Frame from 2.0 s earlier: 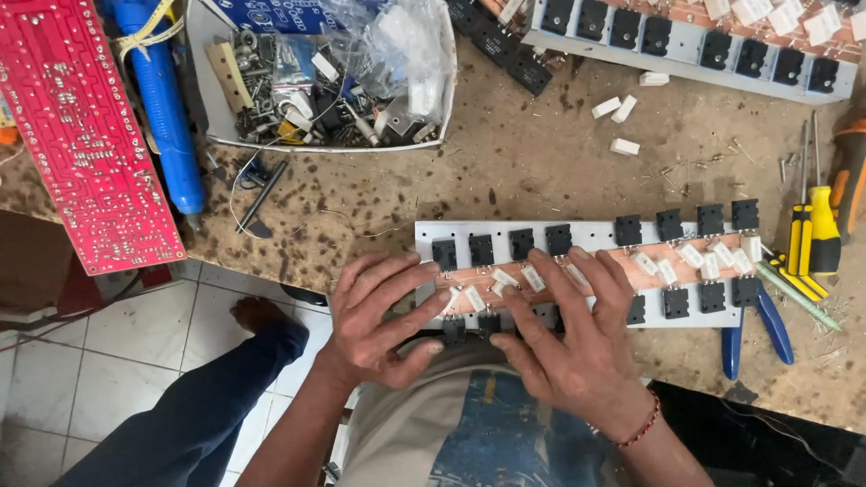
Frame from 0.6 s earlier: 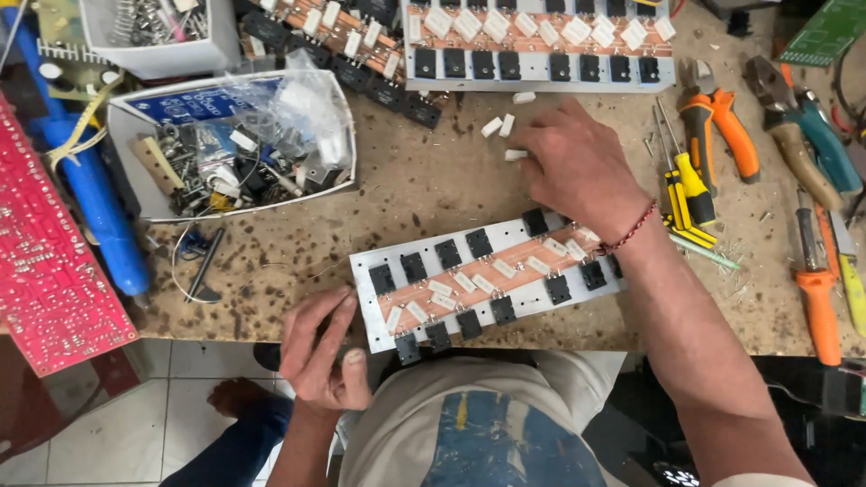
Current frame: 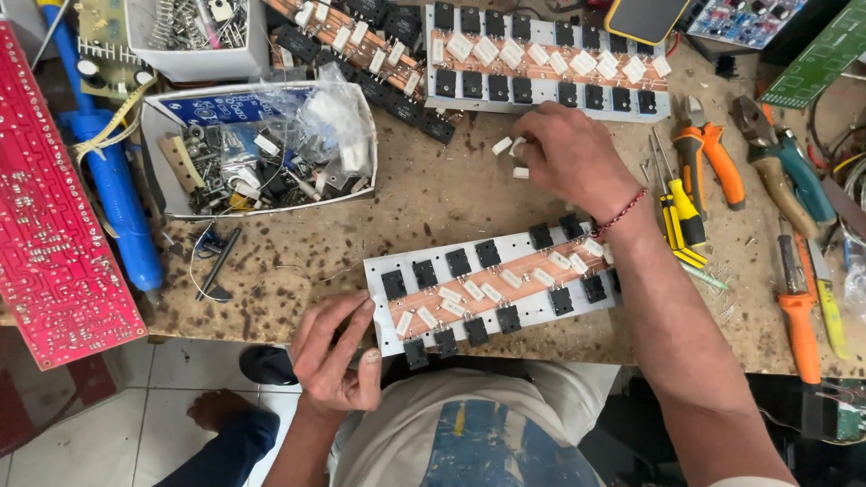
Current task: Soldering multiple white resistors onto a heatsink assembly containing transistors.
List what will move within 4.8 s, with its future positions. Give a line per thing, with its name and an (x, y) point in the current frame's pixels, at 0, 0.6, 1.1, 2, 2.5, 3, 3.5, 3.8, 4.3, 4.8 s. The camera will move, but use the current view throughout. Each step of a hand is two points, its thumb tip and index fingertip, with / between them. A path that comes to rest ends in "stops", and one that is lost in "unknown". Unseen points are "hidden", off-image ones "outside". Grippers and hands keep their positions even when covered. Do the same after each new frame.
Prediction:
white ceramic resistor: (517, 146) (493, 242) (482, 300) (499, 335) (500, 338) (501, 356) (488, 385) (495, 401) (508, 409) (491, 406)
left hand: (371, 349)/(372, 305) (459, 296)/(444, 248) (470, 305)/(467, 287) (490, 333)/(504, 323) (495, 342)/(498, 317) (496, 343)/(485, 302) (486, 375)/(479, 347) (484, 417)/(482, 350) (491, 421)/(500, 374) (475, 410)/(487, 385)
right hand: (514, 146)/(515, 136) (513, 243)/(498, 224) (506, 316)/(501, 296) (504, 343)/(512, 343) (525, 355)/(520, 354) (513, 364)/(502, 338) (512, 379)/(491, 363) (507, 401)/(502, 376) (547, 434)/(531, 397) (523, 436)/(511, 405)

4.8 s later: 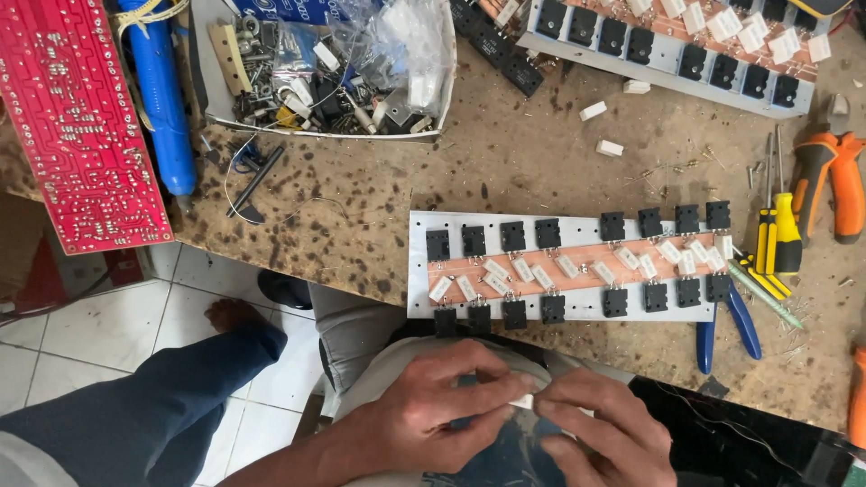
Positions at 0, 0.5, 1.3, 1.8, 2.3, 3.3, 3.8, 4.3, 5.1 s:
white ceramic resistor: (522, 400) (482, 377) (463, 365) (463, 354) (479, 332) (490, 281) (487, 278) (484, 275) (464, 267)
left hand: (510, 405)/(530, 382) (466, 377)/(476, 350) (448, 347)/(454, 334) (452, 346)/(454, 339) (429, 316)/(437, 308) (373, 241)/(380, 236) (372, 238)/(386, 232) (371, 233)/(390, 228) (371, 242)/(390, 232)
right hand: (547, 437)/(542, 402) (506, 401)/(499, 369) (472, 389)/(474, 357) (461, 373)/(467, 349) (481, 350)/(487, 328) (492, 301)/(499, 279) (489, 296)/(496, 277) (486, 292)/(494, 274) (470, 278)/(471, 260)

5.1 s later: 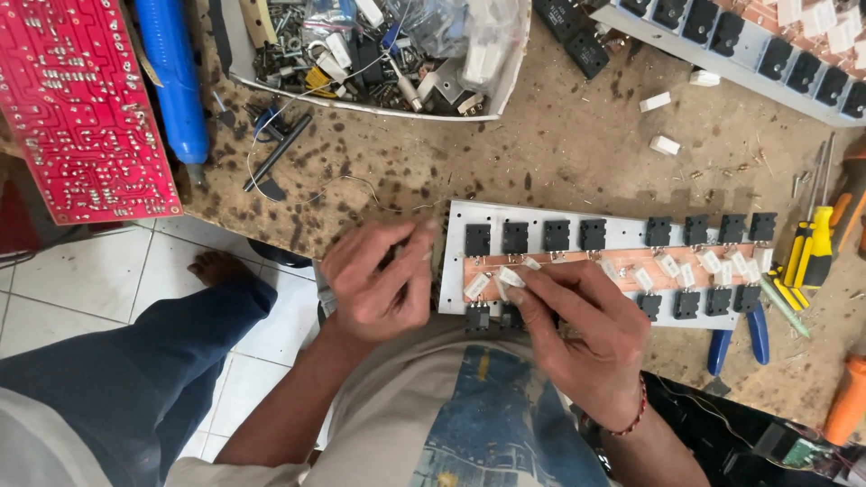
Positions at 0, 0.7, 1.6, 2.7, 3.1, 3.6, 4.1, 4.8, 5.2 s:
white ceramic resistor: (511, 277) (505, 329) (496, 353) (513, 282) (522, 282) (515, 275) (548, 293) (518, 282) (516, 276)
left hand: (407, 240)/(433, 233) (489, 323)/(490, 299) (478, 346)/(492, 323) (492, 267)/(518, 269) (500, 266)/(523, 270) (500, 263)/(513, 269) (524, 289)/(564, 297) (482, 264)/(519, 273) (483, 270)/(522, 272)
right hand: (517, 290)/(521, 271) (511, 340)/(514, 323) (499, 371)/(501, 354) (521, 287)/(522, 273) (545, 299)/(547, 277) (610, 326)/(618, 309) (551, 318)/(539, 326) (597, 315)/(587, 307) (649, 323)/(641, 324)

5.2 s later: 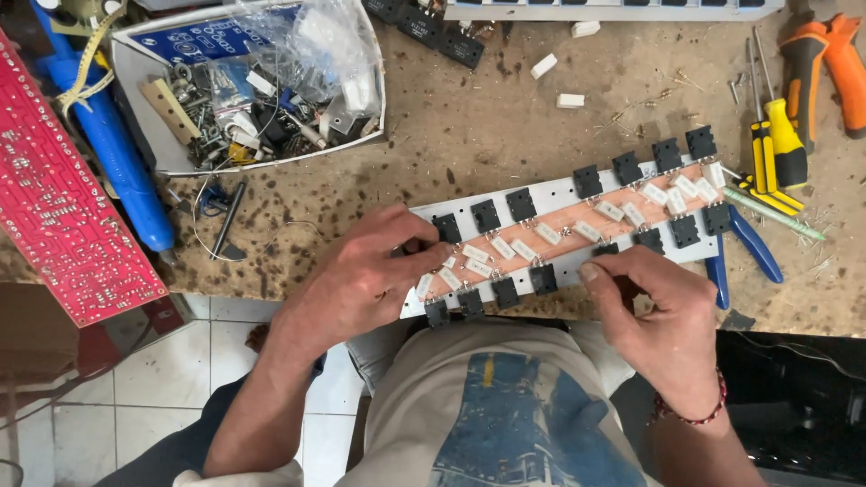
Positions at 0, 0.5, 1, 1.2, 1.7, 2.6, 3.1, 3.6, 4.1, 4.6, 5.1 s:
white ceramic resistor: (448, 261) (449, 263) (457, 262) (461, 263) (448, 269) (455, 274) (454, 292) (453, 314) (455, 315) (496, 337) (588, 355)
blue-handled flush cutters: (733, 252) (733, 252) (733, 252) (733, 255) (768, 246) (546, 340) (486, 345) (491, 345) (493, 343) (516, 356) (587, 380)
left hand: (418, 264)/(449, 255) (420, 257)/(451, 258) (442, 260)/(456, 259) (442, 261)/(460, 261) (425, 262)/(453, 266) (436, 270)/(462, 274) (431, 279)/(434, 275) (448, 324)/(441, 306) (449, 331)/(439, 311) (491, 364)/(483, 330) (574, 388)/(592, 362)
right hand: (592, 269)/(586, 273) (594, 278)/(592, 279) (672, 264)/(671, 268) (697, 273)/(758, 249) (791, 278)/(780, 283) (555, 367)/(521, 384) (506, 357)/(467, 394) (501, 369)/(472, 387) (501, 367)/(474, 373) (526, 378)/(502, 356) (587, 392)/(601, 394)

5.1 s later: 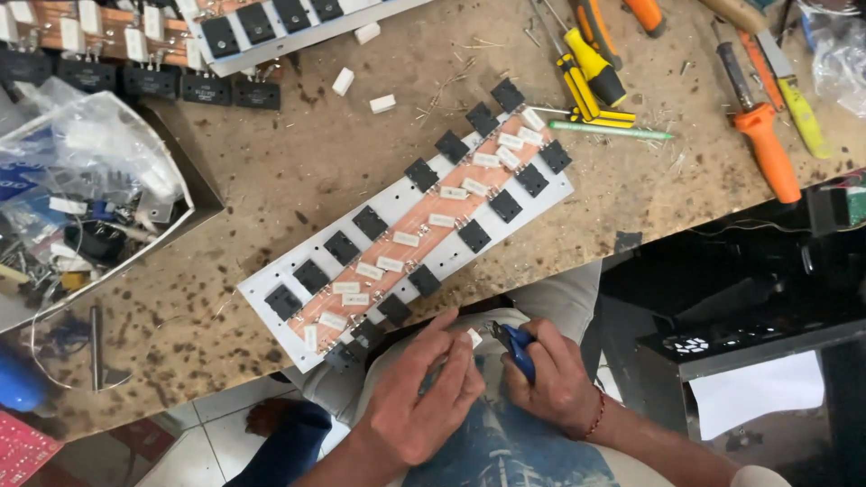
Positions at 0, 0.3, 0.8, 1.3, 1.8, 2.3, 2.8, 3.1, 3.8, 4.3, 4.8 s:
white ceramic resistor: (472, 337) (495, 321) (495, 332) (493, 331) (491, 334) (486, 333) (482, 330) (481, 327) (463, 347) (438, 357) (303, 337)
blue-handled flush cutters: (517, 348) (534, 335) (526, 351) (528, 354) (517, 354) (529, 341) (515, 347) (513, 333) (509, 358) (516, 361) (496, 342)
left hand: (476, 371)/(470, 345) (500, 338)/(488, 325) (491, 361)/(489, 336) (500, 348)/(496, 318) (497, 350)/(489, 323) (492, 346)/(482, 324) (490, 343)/(479, 321) (490, 329)/(476, 318) (461, 359)/(448, 339) (440, 370)/(420, 352) (301, 332)/(299, 324)
right hand: (507, 363)/(526, 358) (528, 334)/(544, 345) (530, 360)/(527, 386) (523, 358)/(533, 375) (512, 376)/(490, 384) (534, 362)/(503, 365) (521, 362)/(516, 373) (500, 348)/(528, 347) (501, 368)/(506, 368) (505, 376)/(479, 325) (486, 357)/(467, 316)

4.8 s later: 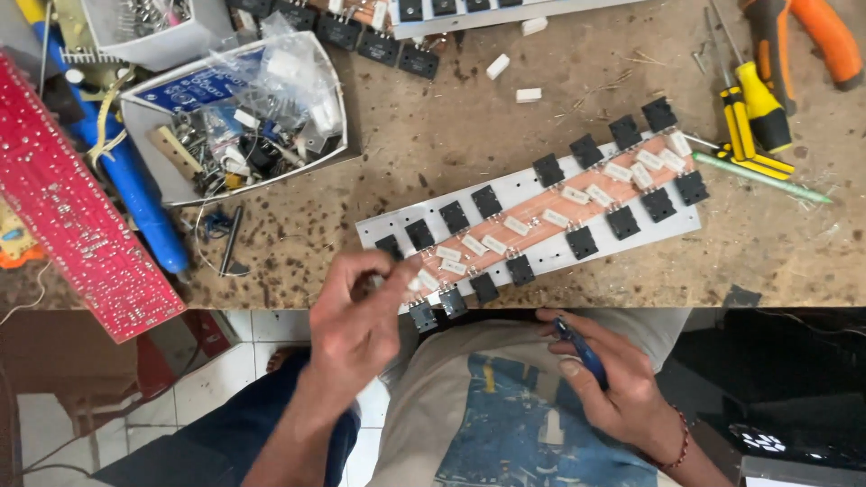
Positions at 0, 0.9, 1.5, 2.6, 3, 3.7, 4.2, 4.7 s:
white ceramic resistor: (413, 283) (444, 318) (466, 343) (468, 347) (466, 339) (467, 336) (435, 285) hidden
blue-handled flush cutters: (579, 350) (562, 355) (512, 383) (518, 391) (513, 380) (515, 381) (576, 361) (722, 289)
left hand: (413, 278)/(412, 270) (421, 265)/(414, 257) (455, 344)/(462, 332) (463, 351)/(471, 330) (460, 339)/(461, 326) (458, 335)/(456, 322) (435, 293)/(438, 288) (418, 263)/(429, 258)
right hand: (566, 361)/(555, 317) (548, 369)/(537, 351) (531, 425)/(502, 435) (539, 383)/(536, 454) (522, 385)/(525, 438) (523, 387)/(526, 444) (587, 384)/(551, 403) (695, 294)/(706, 284)

